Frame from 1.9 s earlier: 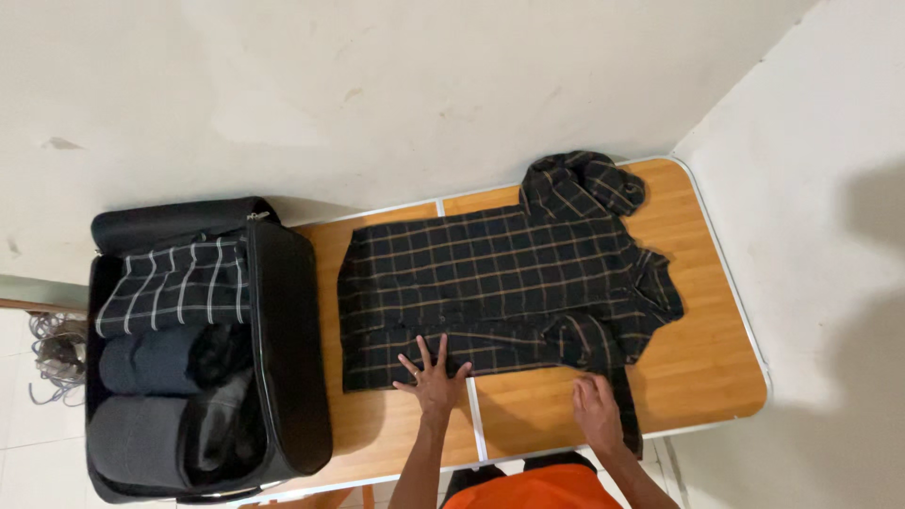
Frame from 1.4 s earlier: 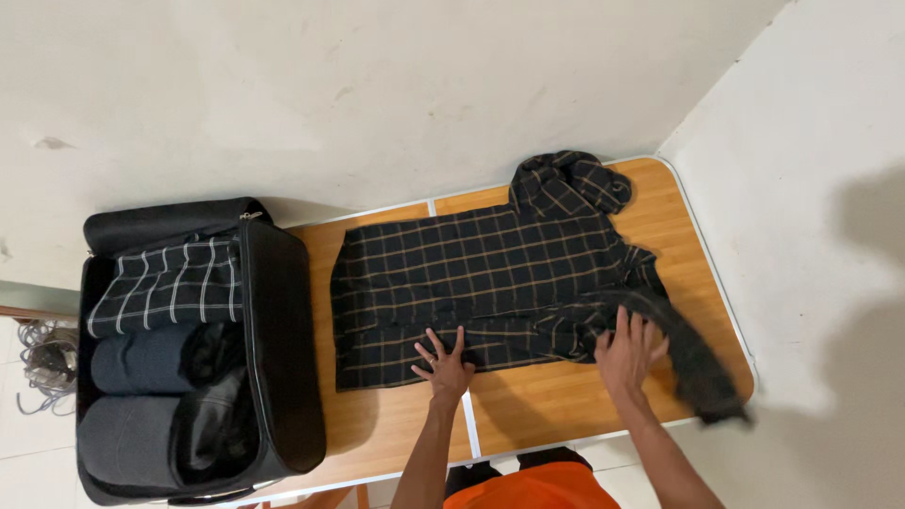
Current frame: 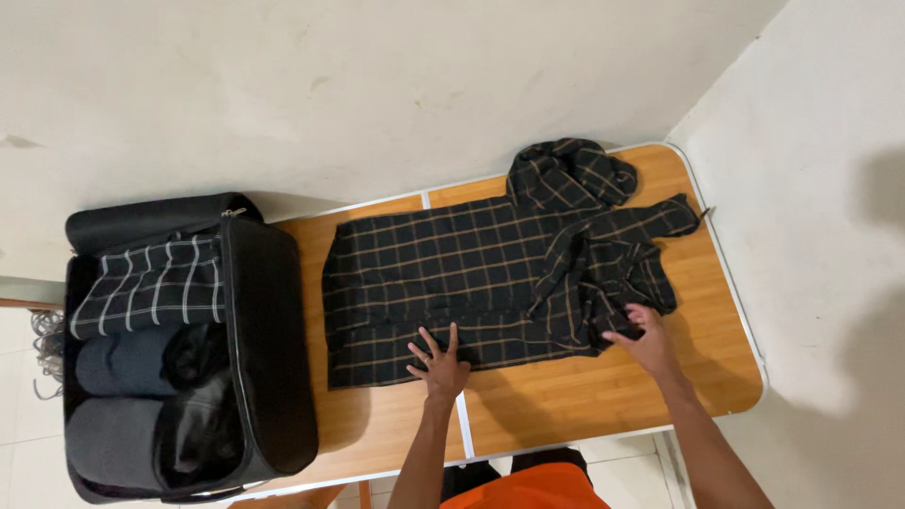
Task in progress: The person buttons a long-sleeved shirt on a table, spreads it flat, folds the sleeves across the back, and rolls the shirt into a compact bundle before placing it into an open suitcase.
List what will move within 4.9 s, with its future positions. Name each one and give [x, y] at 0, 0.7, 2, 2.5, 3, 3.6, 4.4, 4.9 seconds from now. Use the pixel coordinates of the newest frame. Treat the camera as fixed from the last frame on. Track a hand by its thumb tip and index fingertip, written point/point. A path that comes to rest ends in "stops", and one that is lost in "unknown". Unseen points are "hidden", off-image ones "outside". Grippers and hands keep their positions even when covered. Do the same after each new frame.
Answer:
left hand: [467, 365]/[453, 325] [464, 366]/[448, 324] [602, 351]/[614, 332] [571, 364]/[585, 337] [503, 351]/[477, 323] [505, 358]/[472, 320] [652, 243]/[666, 224] [660, 236]/[673, 229]
right hand: [608, 327]/[626, 303] [622, 340]/[634, 323] [639, 315]/[657, 317] [628, 317]/[646, 316] [633, 316]/[637, 311] [583, 336]/[582, 308] [577, 331]/[591, 301] [578, 342]/[588, 315]

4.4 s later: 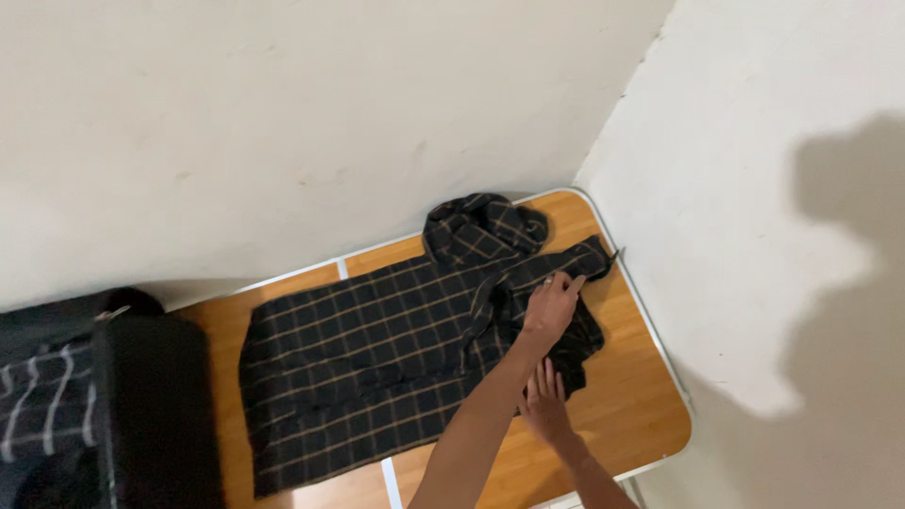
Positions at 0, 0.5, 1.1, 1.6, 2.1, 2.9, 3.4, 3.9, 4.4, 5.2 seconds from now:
black plaid long-sleeved shirt: [424, 344] [424, 336] [422, 348] [410, 360] [419, 368] [414, 370] [408, 379] [403, 387] [381, 404] [373, 391]
left hand: [572, 294]/[582, 275] [580, 285]/[590, 277] [320, 388]/[323, 392] [308, 426]/[297, 427] [295, 421]/[294, 416] [278, 439]/[275, 427] [279, 439]/[286, 440] [292, 453]/[285, 451] [261, 457]/[239, 441] [393, 437]/[364, 403]
right hand: [513, 388]/[524, 355] [517, 399]/[525, 367] [515, 390]/[534, 351] [510, 390]/[530, 351] [520, 400]/[539, 364] [560, 386]/[565, 384] [556, 396]/[564, 391] [554, 398]/[562, 391] [567, 391]/[570, 376] [482, 399]/[491, 364]

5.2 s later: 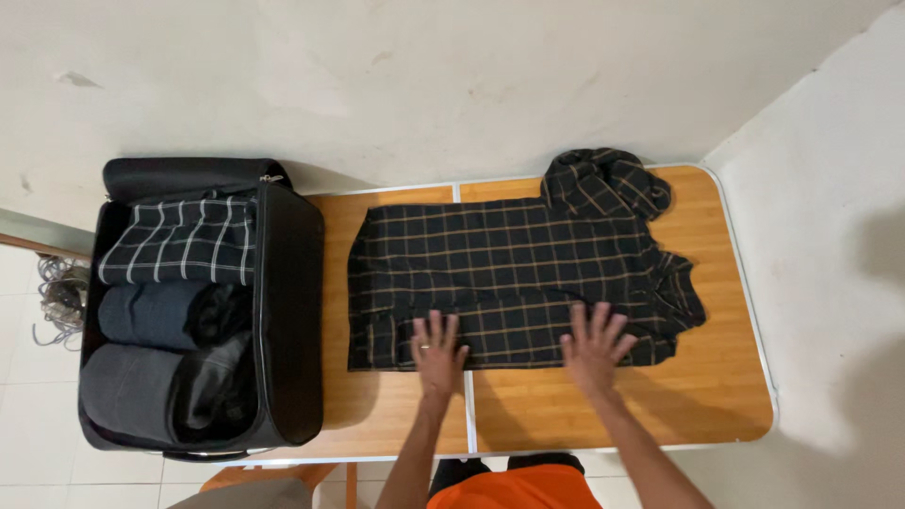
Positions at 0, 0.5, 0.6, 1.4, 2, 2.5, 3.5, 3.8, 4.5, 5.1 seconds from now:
black plaid long-sleeved shirt: [520, 279] [520, 279] [520, 279] [520, 279] [514, 268] [512, 272] [531, 330] [529, 330] [526, 332] [526, 338]
left hand: [471, 350]/[451, 313] [458, 357]/[436, 320] [447, 359]/[424, 319] [436, 286]/[432, 267] [411, 246]/[410, 224] [402, 261]/[398, 254] [393, 332]/[379, 321] [440, 326]/[422, 298] [438, 322]/[419, 292] [437, 329]/[419, 298]
right hand: [562, 335]/[579, 305] [514, 346]/[520, 314] [523, 341]/[531, 310] [559, 273]/[562, 250] [572, 204]/[594, 197] [602, 212]/[614, 216] [606, 321]/[631, 309] [598, 273]/[629, 259] [627, 293]/[636, 293] [647, 265]/[658, 264]

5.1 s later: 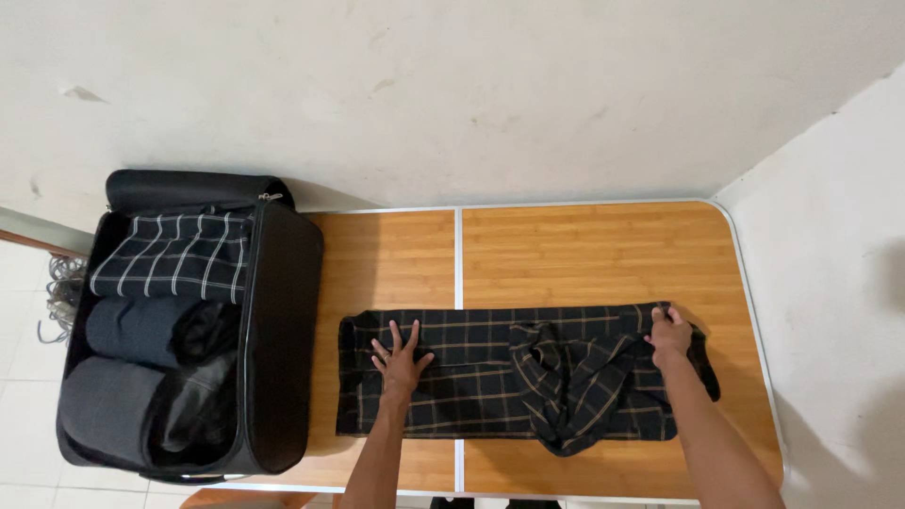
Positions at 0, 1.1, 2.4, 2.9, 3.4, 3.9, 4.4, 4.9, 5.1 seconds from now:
left hand: [433, 356]/[417, 323] [473, 340]/[442, 304] [500, 352]/[493, 345] [401, 376]/[367, 374] [393, 368]/[389, 371] [362, 347]/[354, 350] [368, 348]/[365, 346] [374, 341]/[370, 341] [372, 340]/[368, 341]
right hand: [654, 305]/[666, 304] [537, 337]/[537, 306] [597, 340]/[595, 336] [606, 331]/[606, 327] [606, 351]/[600, 335] [602, 333]/[605, 330] [634, 316]/[633, 318] [608, 313]/[617, 315] [607, 317]/[616, 324]

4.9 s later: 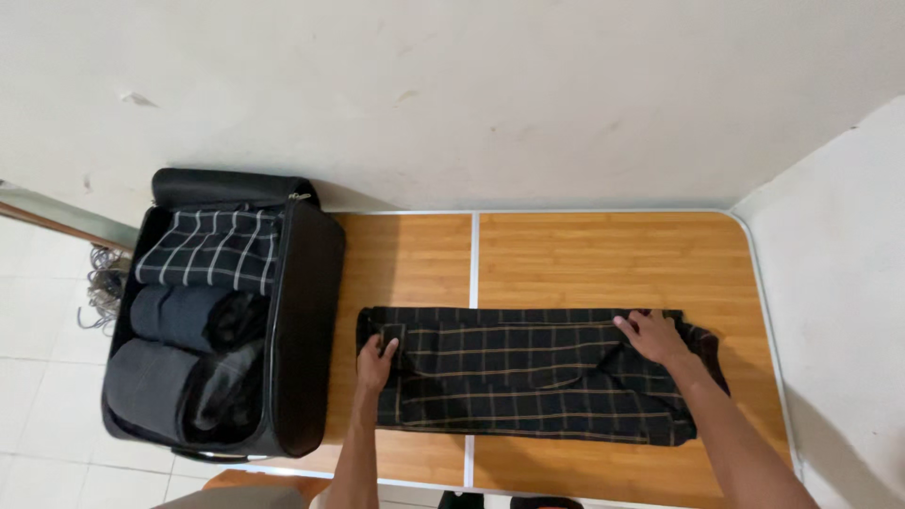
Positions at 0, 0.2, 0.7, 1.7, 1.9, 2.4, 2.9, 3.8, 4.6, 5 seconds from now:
black plaid long-sleeved shirt: [534, 372] [531, 371] [528, 365] [528, 368] [532, 367] [529, 367] [529, 367] [554, 371] [576, 367] [578, 367]
left hand: [391, 334]/[386, 334] [388, 333]/[385, 334] [403, 326]/[396, 312] [488, 356]/[467, 328] [493, 358]/[470, 328] [435, 334]/[412, 315] [397, 348]/[381, 331] [406, 369]/[401, 348] [469, 381]/[464, 337] [483, 374]/[477, 342]
right hand: [618, 316]/[627, 319] [616, 320]/[626, 328] [588, 310]/[600, 298] [631, 325]/[631, 320] [636, 317]/[630, 314] [546, 358]/[545, 330] [535, 363]/[530, 331] [417, 358]/[430, 342] [486, 346]/[483, 350] [500, 358]/[518, 346]

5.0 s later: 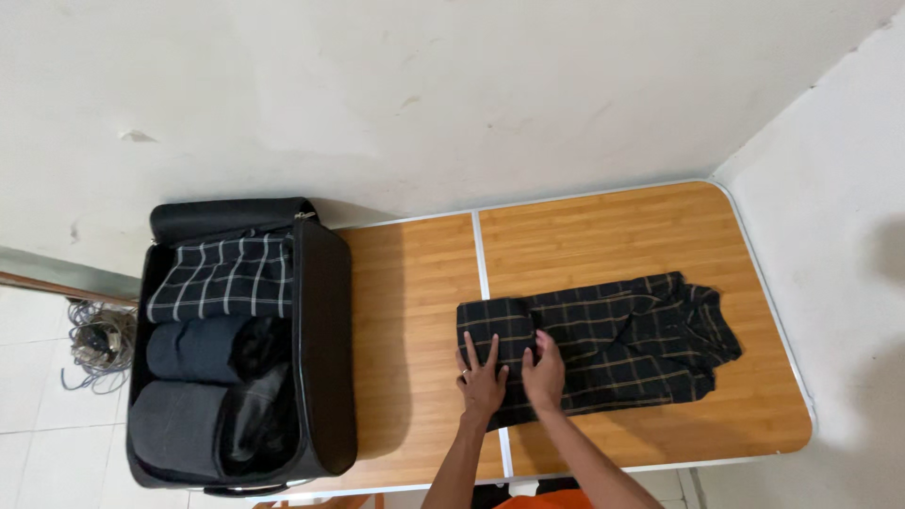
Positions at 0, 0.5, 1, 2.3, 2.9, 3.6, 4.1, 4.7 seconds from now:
black plaid long-sleeved shirt: [597, 348] [599, 347] [601, 342] [627, 339] [604, 348] [609, 333] [611, 344] [589, 341]
left hand: [509, 369]/[498, 338] [495, 372]/[455, 338] [507, 366]/[473, 360] [588, 361]/[562, 325] [564, 340]/[535, 335] [628, 347]/[627, 317] [612, 336]/[621, 312] [585, 346]/[561, 357]
right hand: [523, 350]/[537, 336] [525, 332]/[527, 308] [523, 310]/[520, 292] [599, 339]/[610, 314] [583, 335]/[581, 322] [630, 326]/[654, 304] [628, 342]/[637, 315] [618, 335]/[624, 311]

